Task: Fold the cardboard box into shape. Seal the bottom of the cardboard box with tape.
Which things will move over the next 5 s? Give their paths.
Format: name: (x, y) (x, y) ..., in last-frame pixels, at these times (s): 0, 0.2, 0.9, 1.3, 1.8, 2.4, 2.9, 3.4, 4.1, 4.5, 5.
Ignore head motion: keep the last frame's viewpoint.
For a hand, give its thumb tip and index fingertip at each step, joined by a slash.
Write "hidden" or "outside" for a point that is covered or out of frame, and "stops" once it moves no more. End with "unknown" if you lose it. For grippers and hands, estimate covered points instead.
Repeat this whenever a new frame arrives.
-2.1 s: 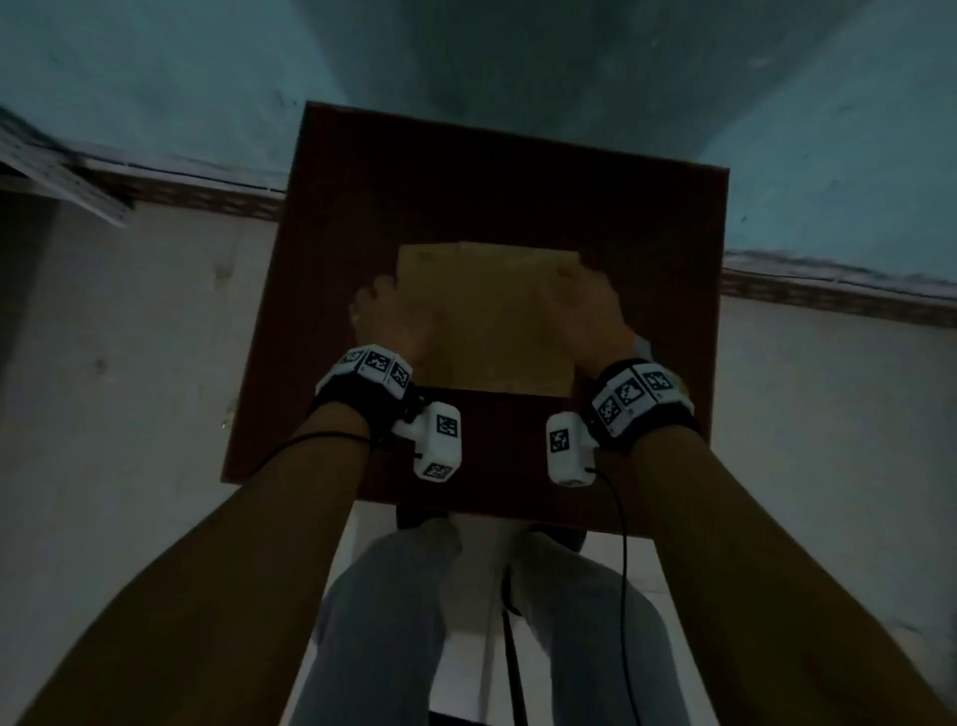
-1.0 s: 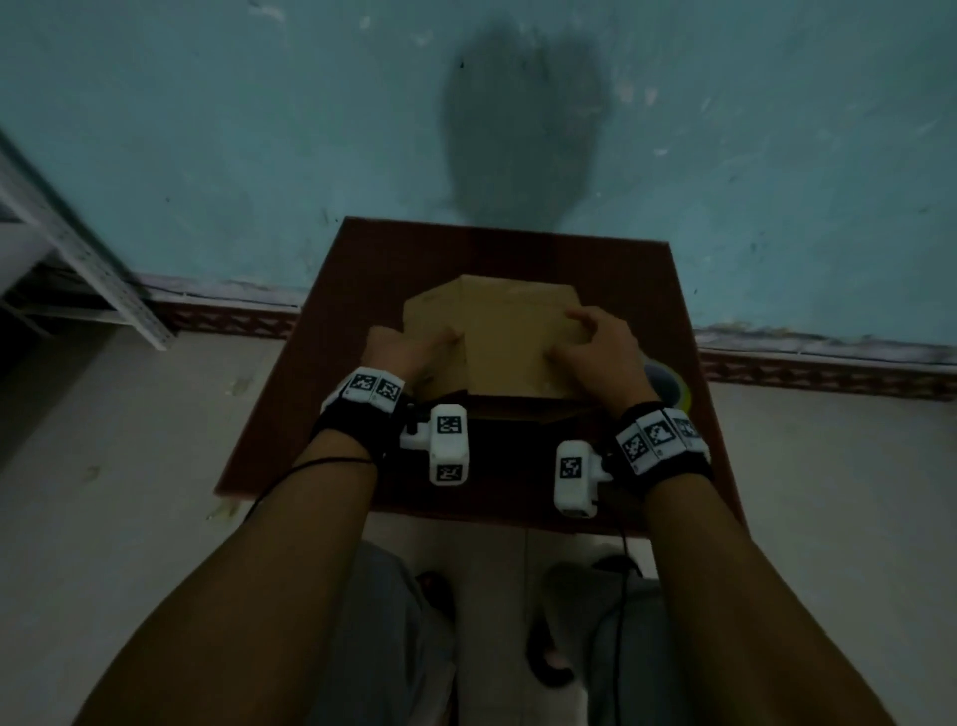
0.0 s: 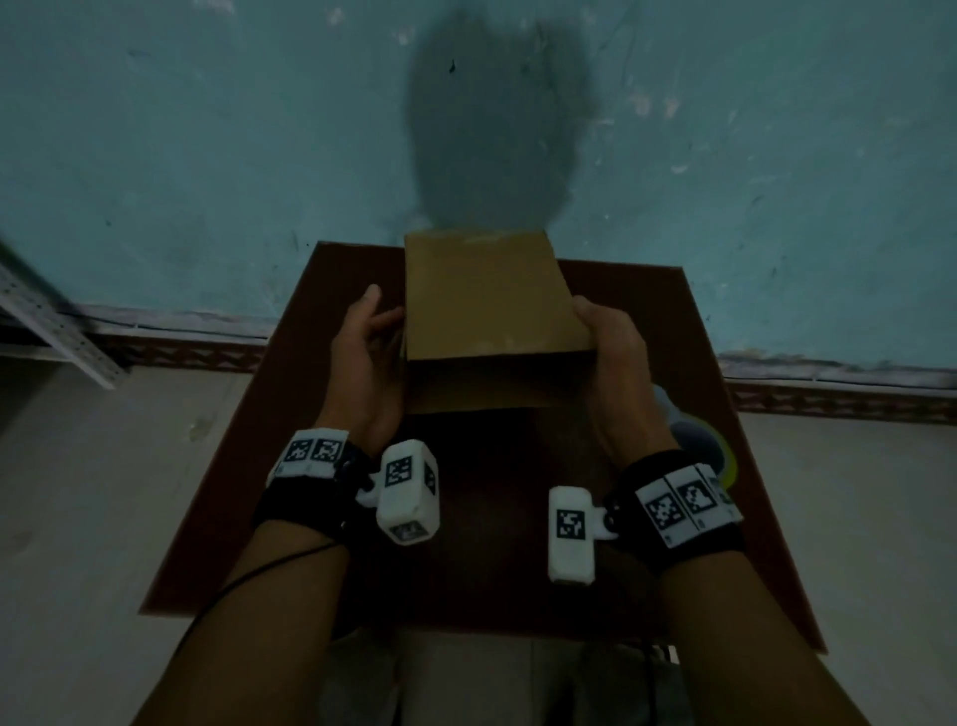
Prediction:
brown cardboard box: (490, 317) (487, 318) (479, 325) (506, 325) (487, 309) (474, 318) (499, 330) (496, 364) (522, 352) (527, 358) (521, 360)
orange tape dispenser with tape roll: (697, 443) (697, 443) (697, 443) (697, 443) (697, 443) (697, 443) (697, 443) (697, 443) (697, 443) (697, 443) (643, 426)
left hand: (383, 288)/(418, 312) (370, 287)/(418, 294) (434, 352)/(401, 278) (429, 349)/(426, 304) (390, 291)/(423, 307) (411, 311)/(404, 287) (441, 298)/(427, 259) (456, 342)/(441, 312) (466, 316)/(460, 324) (464, 312)/(462, 314) (464, 312)/(455, 316)
right hand: (573, 291)/(565, 305) (564, 314)/(556, 303) (533, 354)/(547, 293) (554, 355)/(585, 309) (540, 337)/(558, 301) (530, 344)/(537, 311) (574, 312)/(565, 331) (551, 337)/(570, 291) (576, 333)/(595, 297) (600, 331)/(619, 327) (625, 402)/(679, 386)

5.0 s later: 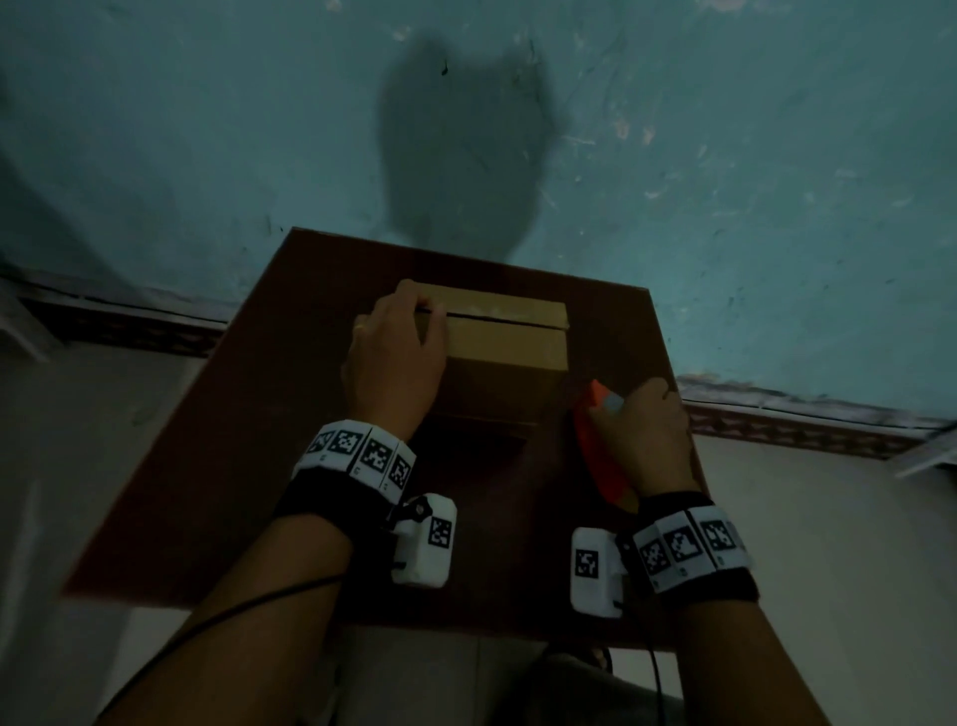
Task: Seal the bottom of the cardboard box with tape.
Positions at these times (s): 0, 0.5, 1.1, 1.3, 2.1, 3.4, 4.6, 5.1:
brown cardboard box: (490, 356) (493, 356) (493, 356) (494, 357) (475, 372) (468, 402) (488, 402) (496, 402)
orange tape dispenser with tape roll: (603, 434) (608, 436) (551, 173) (366, 123) (327, 254) (323, 300) (372, 297) (392, 308)
left hand: (438, 305)/(428, 308) (438, 305)/(430, 303) (442, 302)/(433, 298) (442, 310)/(432, 290) (435, 308)/(424, 314) (394, 328)/(397, 315) (477, 410)/(417, 302) (489, 408)/(442, 294)
right hand: (588, 409)/(639, 397) (594, 444)/(625, 442) (611, 233)/(605, 238) (515, 182)/(510, 204) (418, 233)/(483, 257) (407, 290)/(472, 297) (436, 284)/(500, 295) (445, 286)/(510, 295)

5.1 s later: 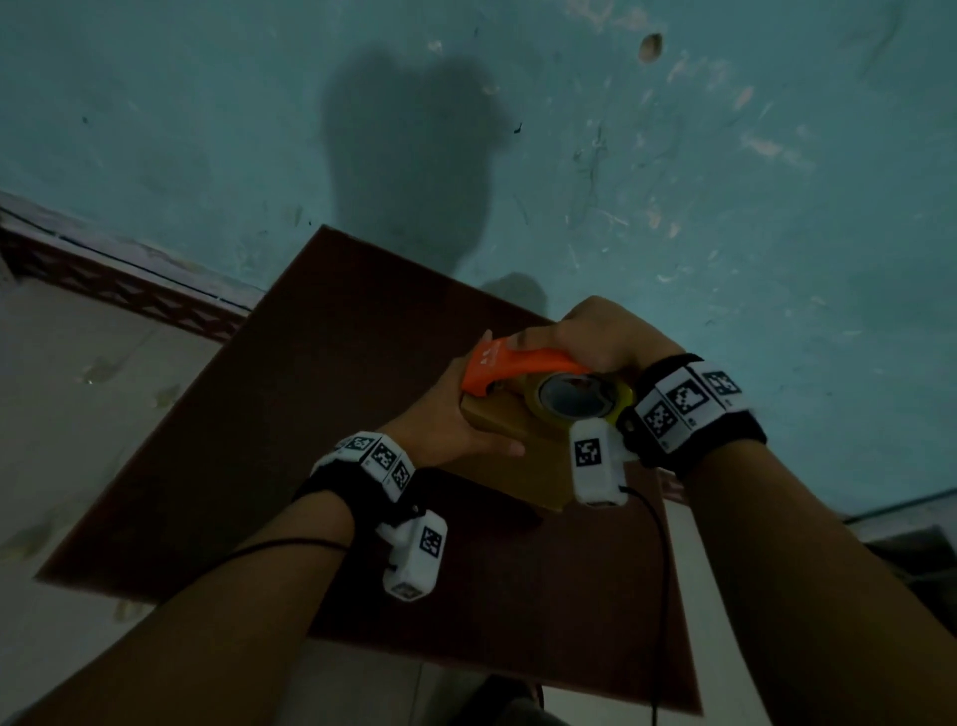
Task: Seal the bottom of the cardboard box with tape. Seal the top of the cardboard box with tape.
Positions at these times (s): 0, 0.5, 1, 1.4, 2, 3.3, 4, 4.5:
brown cardboard box: (519, 446) (539, 448) (453, 397) (512, 417) (504, 425) (491, 467) stops
orange tape dispenser with tape roll: (544, 382) (563, 381) (707, 379) (634, 342) (538, 336) (539, 406) (530, 413) (529, 414)
left hand: (518, 453)/(484, 334) (525, 451)/(504, 372) (449, 393)/(406, 320) (501, 407)/(465, 320) (499, 386)/(474, 332) (446, 375)/(423, 335) (423, 404)/(407, 357) (398, 381)/(392, 376)
right hand: (505, 335)/(561, 355) (522, 336)/(570, 365) (663, 338)/(717, 369) (621, 295)/(652, 339) (510, 277)/(552, 321) (509, 357)/(546, 389) (492, 373)/(539, 399) (492, 374)/(535, 400)

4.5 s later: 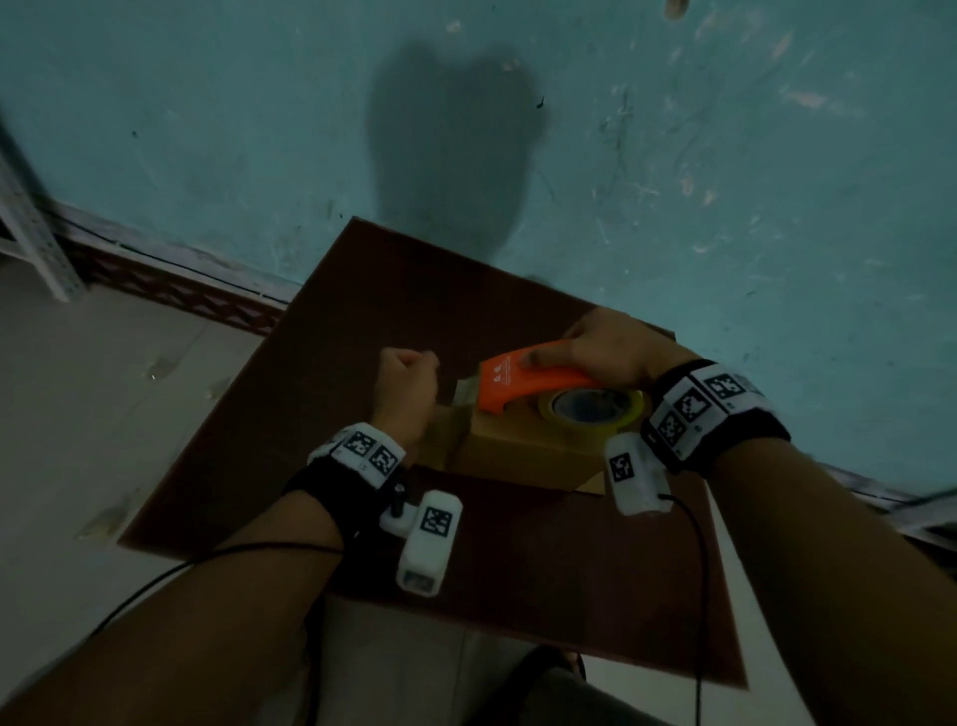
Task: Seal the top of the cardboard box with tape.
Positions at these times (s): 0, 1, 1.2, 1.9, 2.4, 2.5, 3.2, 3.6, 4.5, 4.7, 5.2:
brown cardboard box: (526, 446) (531, 447) (532, 445) (547, 443) (558, 444) (560, 443) (571, 439) (576, 437) (458, 401) stops
orange tape dispenser with tape roll: (561, 389) (562, 391) (561, 388) (575, 387) (590, 384) (590, 384) (693, 395) (713, 425) (559, 399) (559, 402) (584, 381)
left hand: (430, 363)/(425, 358) (478, 362)/(503, 359) (479, 356)/(501, 369) (493, 363)/(504, 376) (506, 372)/(511, 378) (511, 374)/(512, 379) (520, 368)/(519, 387) (525, 370)/(523, 385) (442, 325)/(396, 324) (460, 325)/(412, 298) (477, 318)/(422, 292)
right hand: (522, 350)/(566, 376) (522, 349)/(565, 376) (520, 352)/(568, 379) (537, 355)/(574, 381) (551, 354)/(585, 373) (553, 357)/(588, 377) (661, 374)/(696, 389) (683, 403)/(715, 416) (538, 372)/(564, 403) (547, 376)/(563, 409) (572, 344)/(593, 382)

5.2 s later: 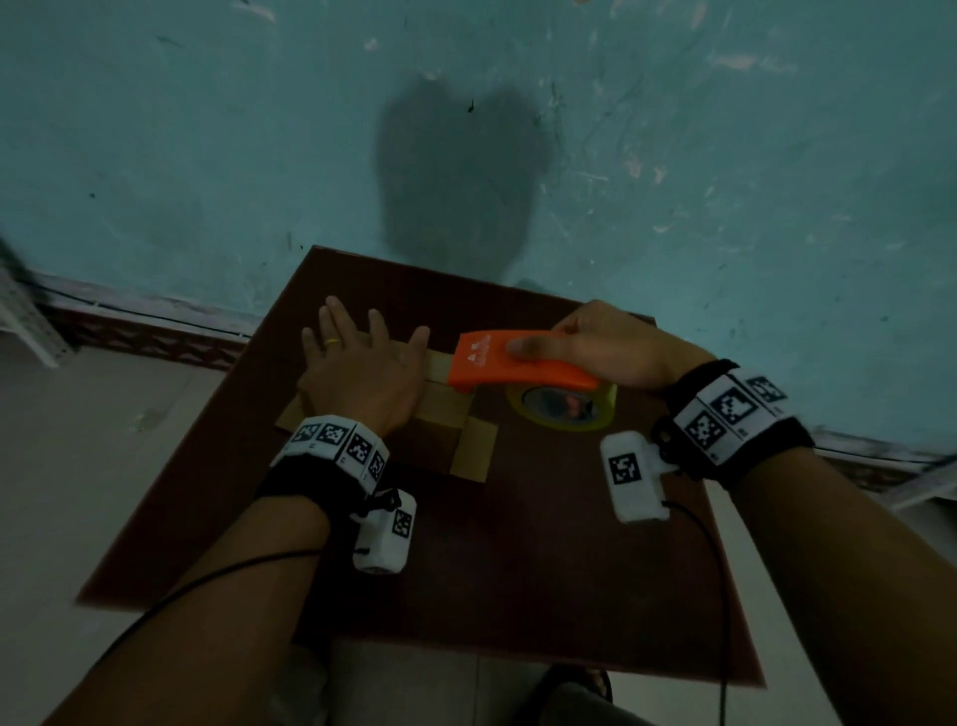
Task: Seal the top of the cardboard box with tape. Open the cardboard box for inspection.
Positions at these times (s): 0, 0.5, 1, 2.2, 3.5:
brown cardboard box: (419, 413) (424, 408) (425, 413) (430, 408) (479, 364)
orange tape dispenser with tape roll: (531, 376) (617, 430) (527, 424) (607, 396) (630, 416)
left hand: (422, 326)/(369, 308) (474, 356)/(371, 303) (483, 365)/(376, 304) (439, 341)/(367, 310) (442, 366)/(399, 327)
right hand: (513, 339)/(548, 376) (593, 400)/(618, 427) (494, 399)/(541, 408) (589, 406)/(635, 397) (515, 413)/(546, 372)

